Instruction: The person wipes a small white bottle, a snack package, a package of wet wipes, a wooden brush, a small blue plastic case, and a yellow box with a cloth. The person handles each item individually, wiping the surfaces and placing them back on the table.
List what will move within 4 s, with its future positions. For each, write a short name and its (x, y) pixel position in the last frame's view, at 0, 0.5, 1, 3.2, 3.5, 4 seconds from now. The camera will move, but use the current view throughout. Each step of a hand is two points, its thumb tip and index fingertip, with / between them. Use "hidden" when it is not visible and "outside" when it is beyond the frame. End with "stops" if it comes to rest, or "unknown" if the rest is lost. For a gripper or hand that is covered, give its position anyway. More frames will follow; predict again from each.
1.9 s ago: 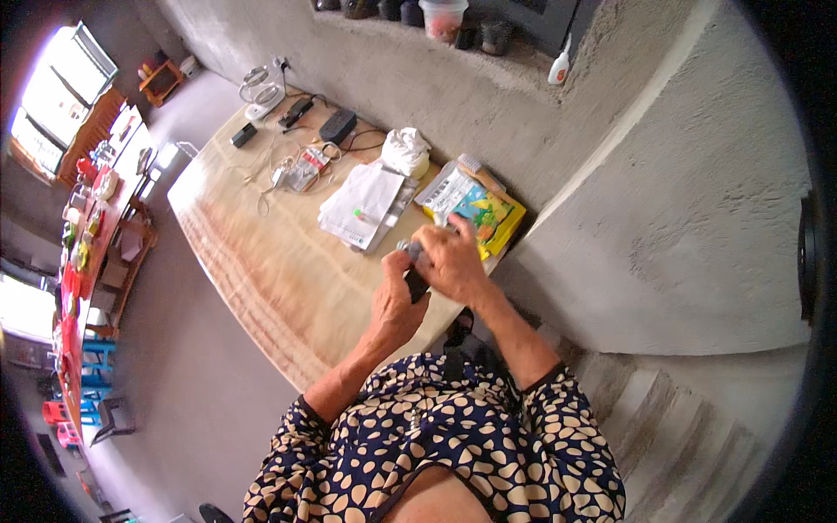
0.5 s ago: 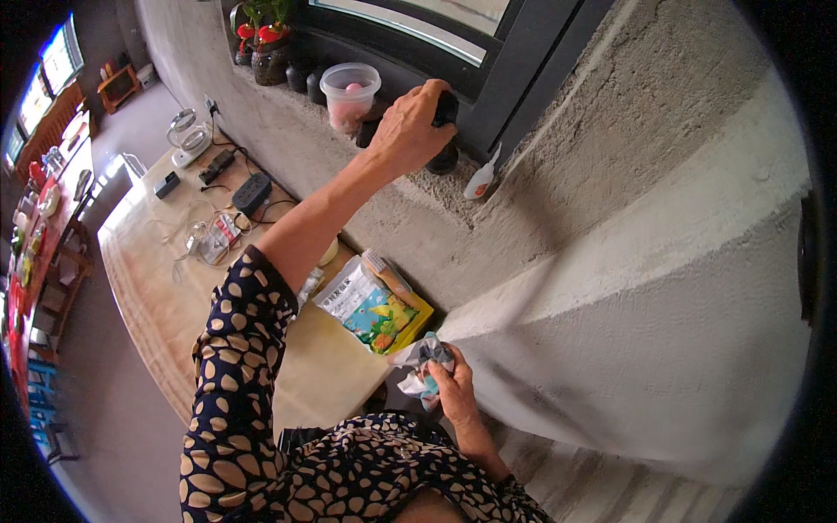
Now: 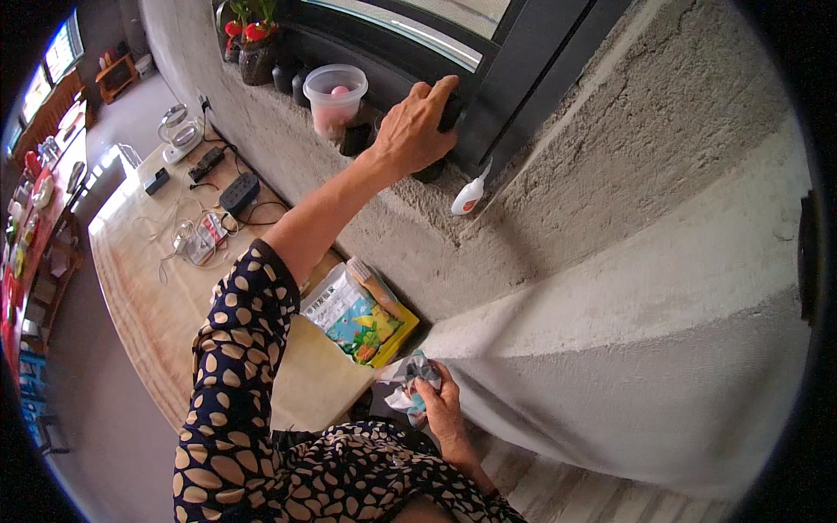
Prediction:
black flashlight: (445, 127) (438, 128) (439, 129) (384, 214) stops
small white glue bottle: (469, 195) (469, 195) (469, 195) (310, 522) outside (282, 488)
grey, pink and teal cloth: (409, 383) (405, 380) (405, 382) (347, 470) (328, 476) (306, 465)
left hand: (450, 131)/(448, 80) (437, 141)/(432, 78) (432, 147)/(436, 81) (312, 479)/(337, 463) (317, 489)/(324, 468) (295, 468)/(294, 451)
right hand: (418, 381)/(419, 364) (414, 378)/(415, 362) (414, 381)/(415, 362) (343, 471)/(337, 447) (326, 477)/(322, 465) (305, 462)/(301, 447)

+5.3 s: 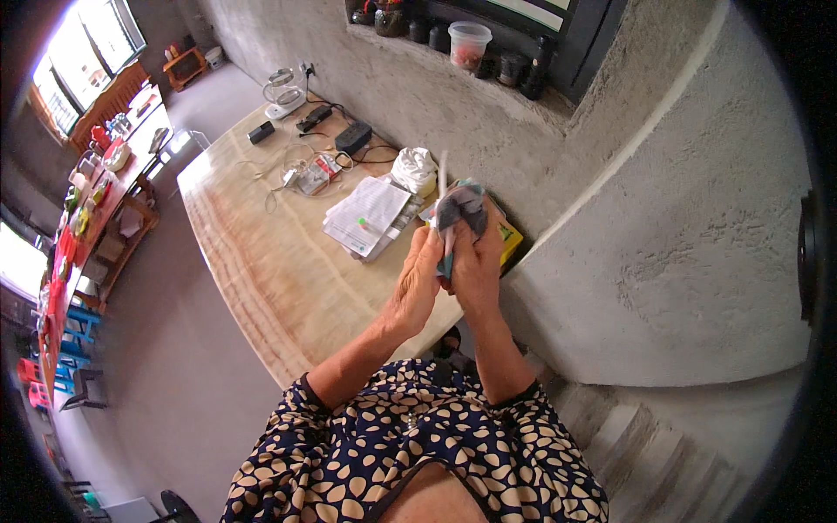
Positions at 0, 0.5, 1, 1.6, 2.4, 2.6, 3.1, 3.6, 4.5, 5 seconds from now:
small white glue bottle: (441, 216) (414, 220) hidden hidden (394, 230) (392, 231) (387, 235) (394, 226) (397, 242) (407, 266)
grey, pink and teal cloth: (459, 216) (417, 265) (412, 224) (412, 243) (404, 271) (398, 238) (394, 290) (416, 255) (428, 275) (442, 277)
left hand: (426, 234)/(451, 227) (394, 224)/(430, 211) (391, 226)/(419, 216) (390, 235)/(421, 230) (374, 202)/(399, 220) (380, 219)/(408, 203) (354, 198)/(381, 186) (373, 217)/(393, 219) (394, 233)/(404, 239) (426, 272)/(411, 256)
right hand: (452, 219)/(460, 198) (418, 276)/(424, 239) (420, 225)/(423, 200) (418, 217)/(419, 206) (409, 279)/(419, 246) (406, 226)/(413, 202) (397, 270)/(395, 246) (421, 227)/(419, 214) (421, 267)/(428, 236) (438, 246)/(427, 238)

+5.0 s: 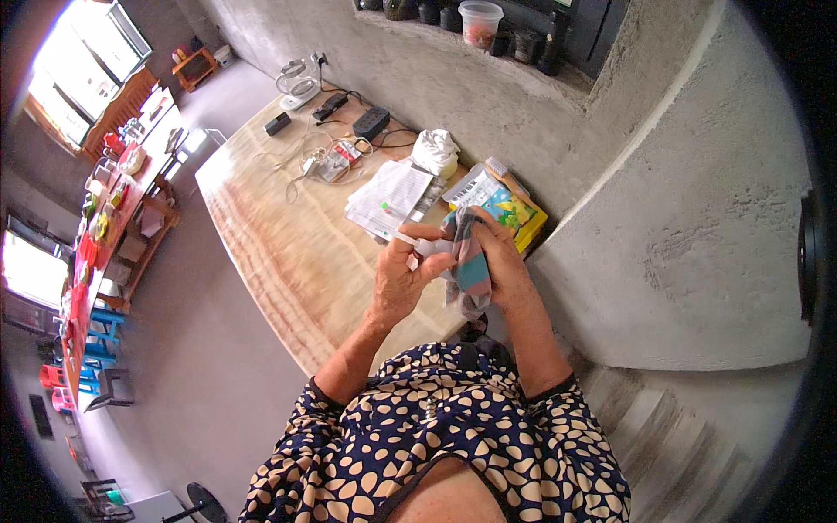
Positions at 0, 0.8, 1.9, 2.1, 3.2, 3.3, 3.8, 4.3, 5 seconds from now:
small white glue bottle: (432, 248) (442, 238) (445, 274) (447, 256) (381, 203) (384, 206) (404, 222) (409, 240) (412, 246)
grey, pink and teal cloth: (467, 259) (466, 256) (468, 241) (490, 222) (399, 216) (402, 239) (424, 253) (421, 219) (427, 236)
left hand: (451, 254)/(436, 238) (441, 246)/(444, 219) (452, 230)/(453, 238) (446, 228)/(456, 218) (371, 202)/(391, 191) (372, 199)/(395, 192) (379, 192)/(406, 197) (383, 203)/(409, 198) (399, 202)/(425, 200)
right hand: (461, 228)/(450, 220) (481, 218)/(477, 213) (471, 207)/(462, 203) (514, 186)/(502, 185) (406, 244)/(403, 215) (408, 268)/(402, 242) (430, 234)/(420, 225) (427, 241)/(430, 199) (423, 238)/(423, 210)

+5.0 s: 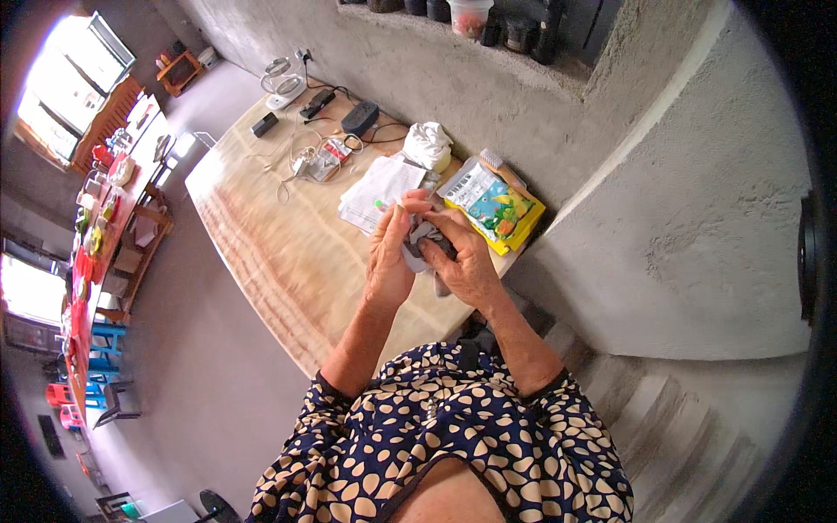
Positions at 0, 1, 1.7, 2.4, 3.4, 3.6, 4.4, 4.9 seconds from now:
small white glue bottle: (413, 255) (477, 168) (576, 64) (566, 64) (558, 80) (561, 84) (577, 78) (581, 70)
grey, pink and teal cloth: (428, 243) (474, 258) (545, 241) (553, 233) (550, 246) (551, 246) stops
left hand: (397, 211)/(424, 206) (489, 183)/(480, 162) (584, 75)/(573, 58) (545, 95)/(530, 74) (550, 92)/(546, 68) (545, 88)/(546, 78) (587, 66)/(585, 42) (585, 71)/(579, 30)
right hand: (424, 246)/(423, 217) (477, 238)/(467, 235) (548, 225)/(540, 221) (559, 222)/(552, 220) (554, 232)/(548, 229) (555, 235)/(548, 228) (563, 234)/(556, 229) (563, 233)/(555, 232)

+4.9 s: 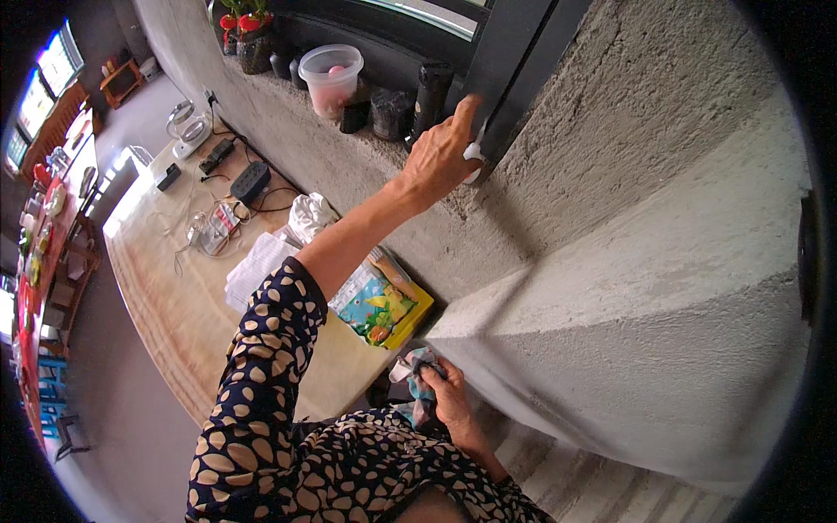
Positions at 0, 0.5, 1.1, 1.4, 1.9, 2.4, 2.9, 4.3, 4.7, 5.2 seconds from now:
grey, pink and teal cloth: (417, 379) (425, 382) (423, 387) (419, 386) (409, 386) (393, 373) (321, 358) (312, 383) (366, 377) (384, 316)
colorful snack package: (375, 301) (375, 301) (372, 300) (371, 301) (359, 309) (340, 325) (324, 338) (304, 397) (335, 376) (370, 318)
left hand: (478, 163)/(476, 101) (410, 187)/(397, 169) (370, 313)/(359, 321) (370, 311)/(358, 320) (357, 319)/(352, 323) (342, 334)/(333, 327) (314, 357)/(327, 348) (297, 417)/(292, 382) (316, 386)/(315, 365) (353, 321)/(357, 318)
right hand: (425, 367)/(419, 362) (432, 370)/(427, 360) (428, 369)/(424, 365) (425, 369)/(422, 363) (417, 365)/(413, 360) (397, 354)/(395, 347) (340, 371)/(321, 351) (327, 390)/(326, 373) (364, 388)/(370, 371) (383, 328)/(387, 316)

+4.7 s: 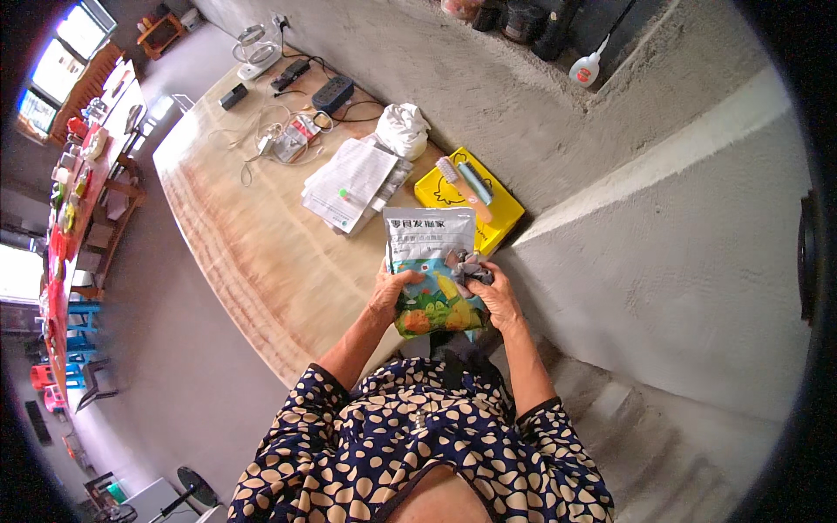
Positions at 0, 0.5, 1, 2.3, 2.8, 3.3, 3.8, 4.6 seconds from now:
grey, pink and teal cloth: (469, 269) (483, 215) (481, 204) (398, 230) (378, 209) (359, 300) (374, 297) (478, 365)
colorful snack package: (433, 271) (461, 214) (458, 207) (392, 253) (386, 279) (344, 256) (353, 281) (349, 297)
left hand: (421, 274)/(417, 254) (447, 220)/(448, 221) (436, 205)/(436, 204) (388, 280)/(400, 268) (375, 291)/(396, 279) (324, 278)/(342, 264) (348, 293)/(358, 283) (366, 325)/(366, 326)
right hand: (468, 280)/(473, 264) (482, 226)/(485, 216) (481, 213)/(482, 206) (406, 245)/(410, 214) (390, 218)/(388, 190) (370, 316)/(353, 297) (373, 315)/(368, 296) (486, 393)/(480, 391)

